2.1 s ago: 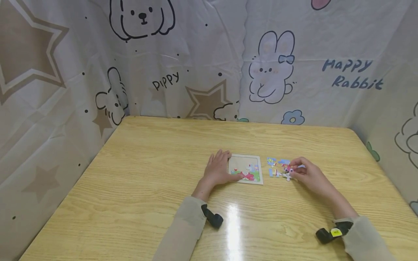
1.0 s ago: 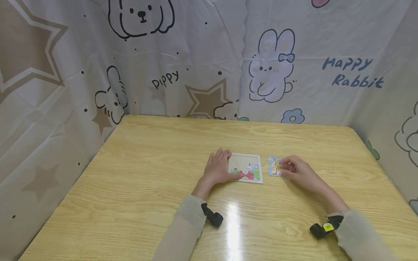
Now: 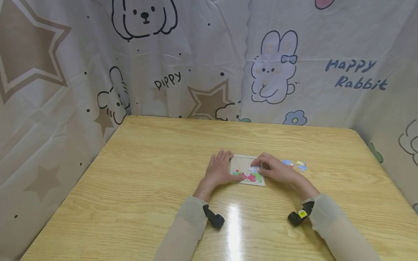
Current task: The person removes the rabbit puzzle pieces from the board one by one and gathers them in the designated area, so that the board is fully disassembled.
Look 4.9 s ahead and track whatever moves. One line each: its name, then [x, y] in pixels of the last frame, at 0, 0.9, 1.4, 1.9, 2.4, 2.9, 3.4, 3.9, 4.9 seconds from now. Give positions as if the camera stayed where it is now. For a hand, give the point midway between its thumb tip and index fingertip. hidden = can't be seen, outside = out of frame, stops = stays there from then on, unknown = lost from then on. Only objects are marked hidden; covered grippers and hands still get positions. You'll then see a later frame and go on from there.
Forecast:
pale blue and white puzzle piece: [255, 170] [258, 168] [277, 169] [294, 173] [303, 174] [305, 176] stops
right hand: [253, 166] [258, 164] [276, 164] [292, 166] [301, 168] [303, 170] [302, 172] [301, 172] [262, 169]

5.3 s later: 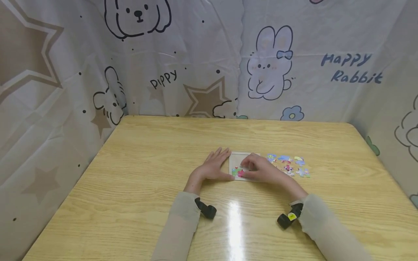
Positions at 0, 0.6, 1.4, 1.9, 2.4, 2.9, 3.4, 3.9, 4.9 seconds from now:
green puzzle piece with small red mark: [236, 173] [236, 172] [234, 172] [241, 172] [255, 174] [266, 179] [273, 183] stops
right hand: [241, 169] [236, 170] [235, 167] [241, 167] [255, 170] [266, 174] [273, 177] [274, 177] [251, 171]

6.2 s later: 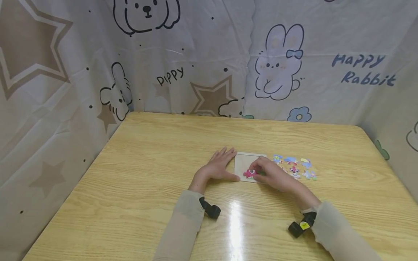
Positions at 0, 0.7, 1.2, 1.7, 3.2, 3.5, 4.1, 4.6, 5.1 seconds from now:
red and white puzzle piece: [250, 174] [256, 174] [272, 179] [285, 182] [296, 186] stops
right hand: [250, 172] [256, 170] [273, 175] [285, 179] [294, 181] [289, 180] [264, 173] [259, 172] [261, 171]

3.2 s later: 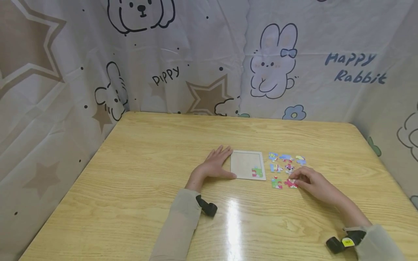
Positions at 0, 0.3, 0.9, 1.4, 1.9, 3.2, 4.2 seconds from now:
green puzzle piece with pink edge: [257, 173] [257, 173] [257, 173] [258, 172] [258, 172] [283, 176] [308, 183]
right hand: [289, 178] [284, 177] [260, 171] [255, 170] [257, 169] [283, 171] [307, 177]

